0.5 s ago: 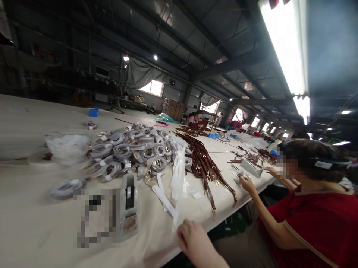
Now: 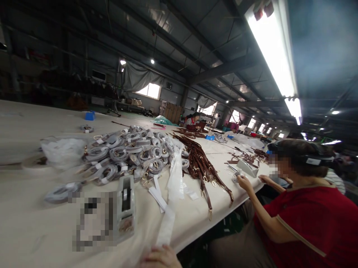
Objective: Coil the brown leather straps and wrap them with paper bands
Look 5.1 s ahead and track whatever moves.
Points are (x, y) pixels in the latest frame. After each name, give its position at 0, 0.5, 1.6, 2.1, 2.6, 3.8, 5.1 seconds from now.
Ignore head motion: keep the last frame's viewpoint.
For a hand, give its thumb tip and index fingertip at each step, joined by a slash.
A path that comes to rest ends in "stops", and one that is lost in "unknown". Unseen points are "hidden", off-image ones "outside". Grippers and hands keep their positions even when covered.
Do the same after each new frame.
brown leather strap with gold buckle: (206, 194) (206, 194) (206, 194) (204, 191) (179, 225) (178, 253) (199, 230)

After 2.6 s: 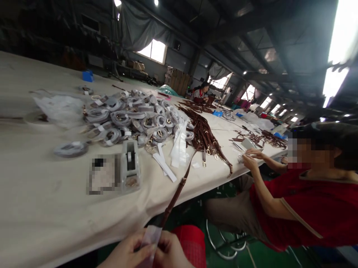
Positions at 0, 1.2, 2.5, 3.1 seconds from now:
translucent plastic sleeve: (150, 241) outside (125, 264) outside
brown leather strap with gold buckle: (180, 188) (177, 208) (199, 195) (193, 199)
left hand: (157, 249)/(158, 251) outside outside outside
right hand: (141, 256)/(143, 259) (163, 226)/(160, 233) (181, 219)/(172, 225) (183, 213)/(178, 217)

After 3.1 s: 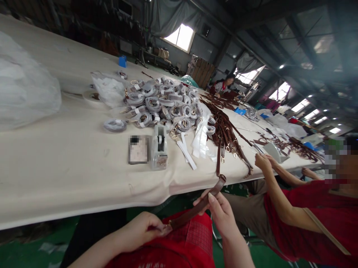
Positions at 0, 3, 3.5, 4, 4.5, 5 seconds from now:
brown leather strap with gold buckle: (218, 186) hidden hidden hidden (203, 191) (210, 193)
right hand: (210, 195)/(203, 198) (281, 137)/(260, 141) unknown

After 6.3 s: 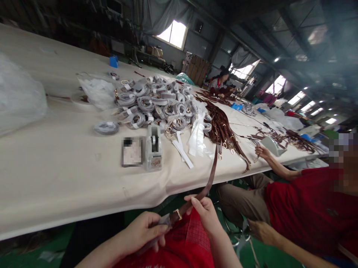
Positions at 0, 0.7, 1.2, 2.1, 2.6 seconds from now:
translucent plastic sleeve: (157, 234) (155, 236) (156, 232) (153, 232) (151, 230)
brown leather strap with gold buckle: (204, 193) (204, 196) (205, 196) (191, 189) (181, 186)
left hand: (170, 227)/(163, 237) (166, 215)/(165, 237) (170, 232)/(161, 241) (166, 219)/(165, 228) (166, 213)/(165, 219)
right hand: (192, 198)/(184, 199) (189, 201)/(183, 204) (193, 199)/(185, 206) (180, 203)/(176, 208) (168, 222)/(165, 225)

